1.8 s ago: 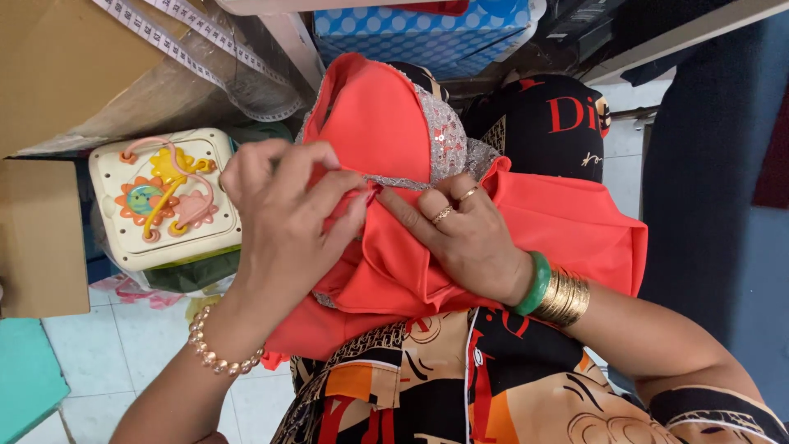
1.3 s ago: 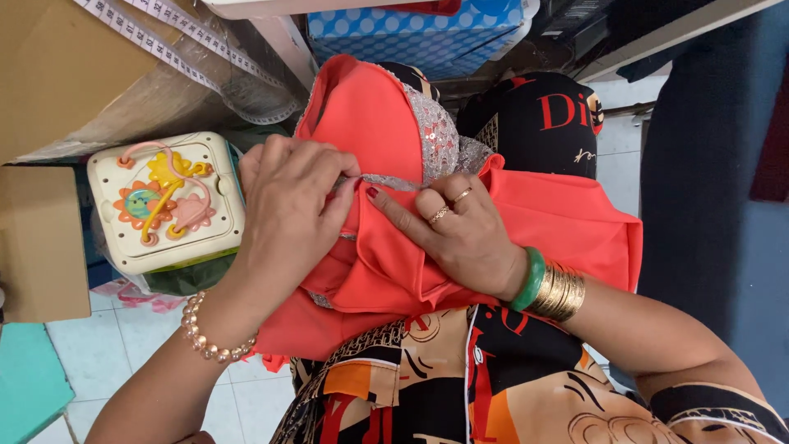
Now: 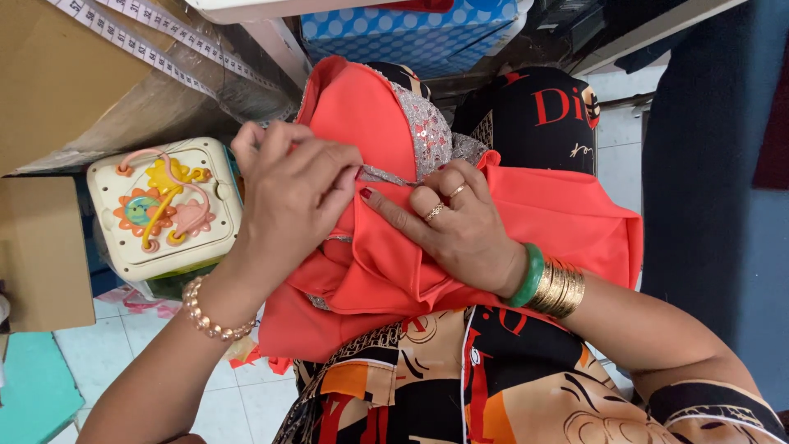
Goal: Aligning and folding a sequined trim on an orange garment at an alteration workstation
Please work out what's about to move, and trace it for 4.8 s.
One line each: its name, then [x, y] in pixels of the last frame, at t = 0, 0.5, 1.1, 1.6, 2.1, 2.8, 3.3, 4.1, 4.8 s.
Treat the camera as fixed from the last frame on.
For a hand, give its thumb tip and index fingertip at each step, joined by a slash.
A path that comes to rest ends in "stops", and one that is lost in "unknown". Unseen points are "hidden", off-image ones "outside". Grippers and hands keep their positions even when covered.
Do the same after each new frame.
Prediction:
orange garment with silver sequined trim: [385, 232] [388, 228] [386, 230] [373, 231] [372, 230] [370, 229] [368, 230] [382, 230] [377, 229]
left hand: [352, 162]/[355, 163] [351, 176]/[347, 168] [333, 155]/[346, 160] [334, 165]/[349, 167] [344, 164]/[340, 159] [339, 160]/[347, 159] [345, 172]/[345, 165] [348, 168]/[348, 164] [344, 164]/[346, 168]
right hand: [416, 192]/[367, 191] [413, 186]/[370, 179] [416, 193]/[372, 185] [394, 207]/[372, 195] [398, 205]/[377, 198] [393, 207]/[382, 208] [394, 203]/[385, 203] [417, 193]/[379, 181] [409, 182]/[354, 180]

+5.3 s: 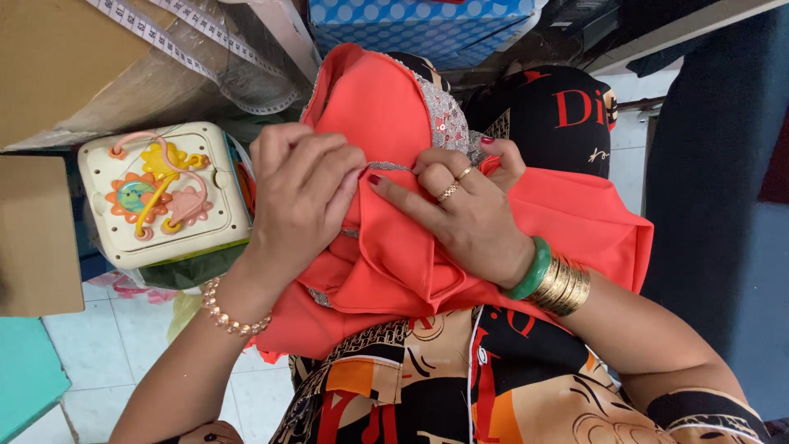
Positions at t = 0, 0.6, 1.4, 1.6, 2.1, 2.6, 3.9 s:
left hand: [359, 159]/[357, 161] [354, 171]/[362, 175] [372, 188]/[360, 175] [372, 187]/[362, 175] [370, 188]/[362, 175] [352, 189]/[362, 179] [374, 211]/[377, 206]
right hand: [424, 180]/[380, 178] [434, 174]/[403, 174] [410, 167]/[405, 166] [405, 161]/[408, 167] [410, 185]/[409, 180] [428, 210]/[406, 178] [413, 189]/[396, 188]

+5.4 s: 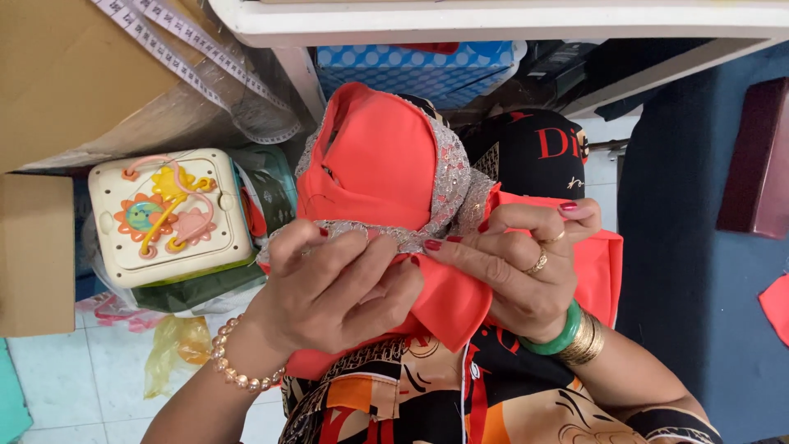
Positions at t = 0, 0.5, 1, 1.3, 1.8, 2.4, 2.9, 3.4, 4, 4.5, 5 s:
orange garment with silver sequined trim: [413, 228] [420, 229] [423, 220] [424, 224] [432, 230] [419, 243] [417, 240] [415, 249] [392, 242] [393, 237] [404, 254]
left hand: [395, 266]/[406, 275] [399, 283]/[403, 282] [403, 255]/[405, 257] [390, 254]/[399, 251] [369, 264]/[371, 281] [370, 255]/[375, 260] [356, 270]/[366, 265] [353, 289]/[357, 288] [363, 277]/[376, 275] [355, 262]/[362, 247] [363, 216]/[381, 209]
right hand: [477, 254]/[443, 246] [475, 270]/[450, 258] [461, 245]/[433, 235] [446, 236]/[437, 238] [439, 243]/[453, 232] [434, 240]/[431, 211] [439, 245]/[431, 251] [451, 267]/[439, 270] [424, 263]/[409, 276] [420, 241]/[406, 250] [433, 279]/[422, 283]

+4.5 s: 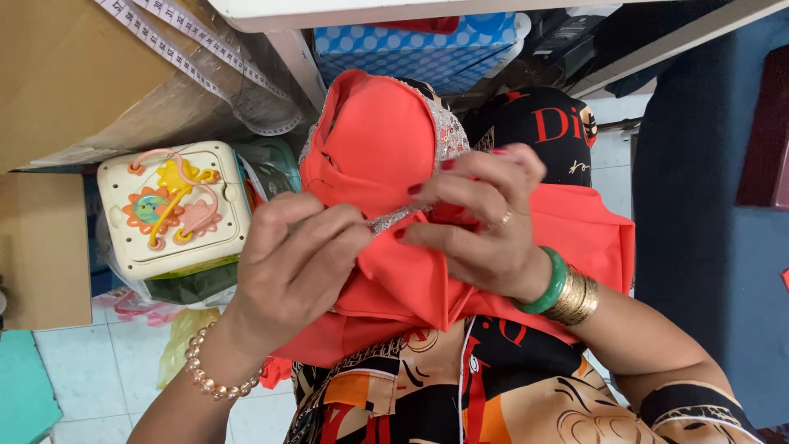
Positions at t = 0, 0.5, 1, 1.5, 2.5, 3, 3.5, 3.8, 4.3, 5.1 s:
orange garment with silver sequined trim: [392, 216] [404, 233] [425, 215] [409, 180] [402, 164] [381, 167] [383, 168] [387, 166] [389, 166] [394, 175]
left hand: [353, 241]/[361, 227] [361, 195]/[379, 187] [377, 196]/[393, 197] [361, 147]/[363, 144] [351, 150]/[344, 138] [334, 152]/[332, 148] [339, 162]/[334, 153] [338, 166]/[333, 155] [338, 163]/[336, 153] [334, 171]/[335, 154]
right hand: [419, 219]/[406, 229] [436, 260]/[424, 263] [453, 161]/[438, 150] [423, 210]/[461, 148] [459, 140]/[447, 125] [393, 136]/[400, 121] [400, 144]/[406, 143] [399, 150]/[408, 128] [409, 145]/[420, 144] [423, 158]/[440, 165]

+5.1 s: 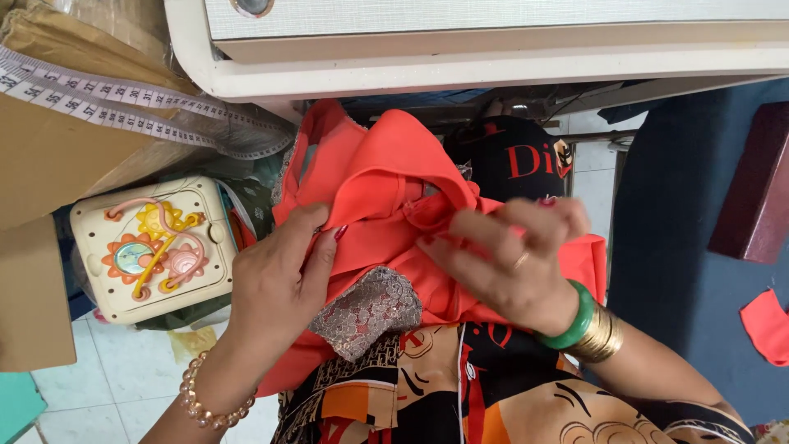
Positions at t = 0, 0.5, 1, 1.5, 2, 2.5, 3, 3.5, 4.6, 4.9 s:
orange garment with silver sequined trim: [390, 241] [390, 243] [389, 243] [387, 244] [395, 243] [393, 242] [391, 244] [388, 244] [370, 253] [368, 254]
left hand: [328, 238]/[329, 218] [331, 239]/[329, 218] [333, 238]/[333, 217] [332, 237]/[331, 217] [331, 229]/[330, 209] [330, 227]/[330, 208] [329, 229]/[328, 206] [328, 231]/[327, 210] [312, 244]/[313, 230] [311, 242]/[313, 226]
right hand: [420, 235]/[437, 249] [422, 223]/[430, 229] [426, 228]/[418, 222] [414, 243]/[409, 231] [429, 226]/[411, 214] [417, 225]/[420, 205] [417, 226]/[426, 231] [418, 233]/[408, 216] [399, 255]/[389, 253] [391, 251]/[388, 249]

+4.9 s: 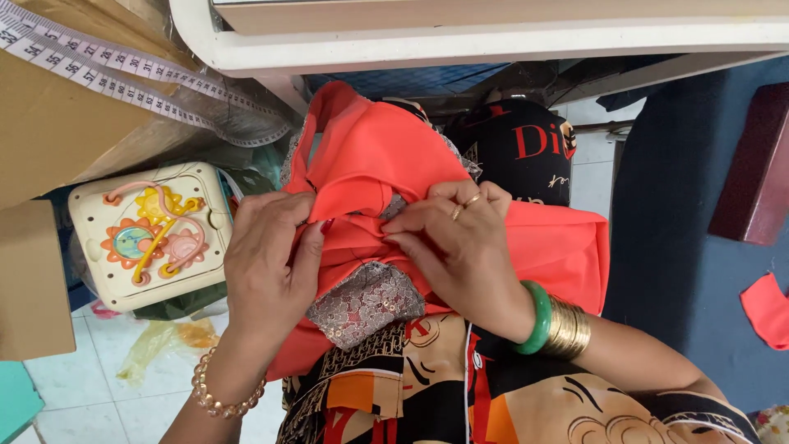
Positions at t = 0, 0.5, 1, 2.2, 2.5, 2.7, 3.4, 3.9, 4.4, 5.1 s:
right hand: [393, 231]/[390, 229] [383, 234]/[377, 229] [393, 245]/[382, 246] [382, 232]/[378, 226] [399, 224]/[376, 229] [408, 210]/[398, 213] [383, 199]/[380, 197] [380, 200]/[392, 195] [380, 200]/[395, 193] [390, 204]/[397, 191]

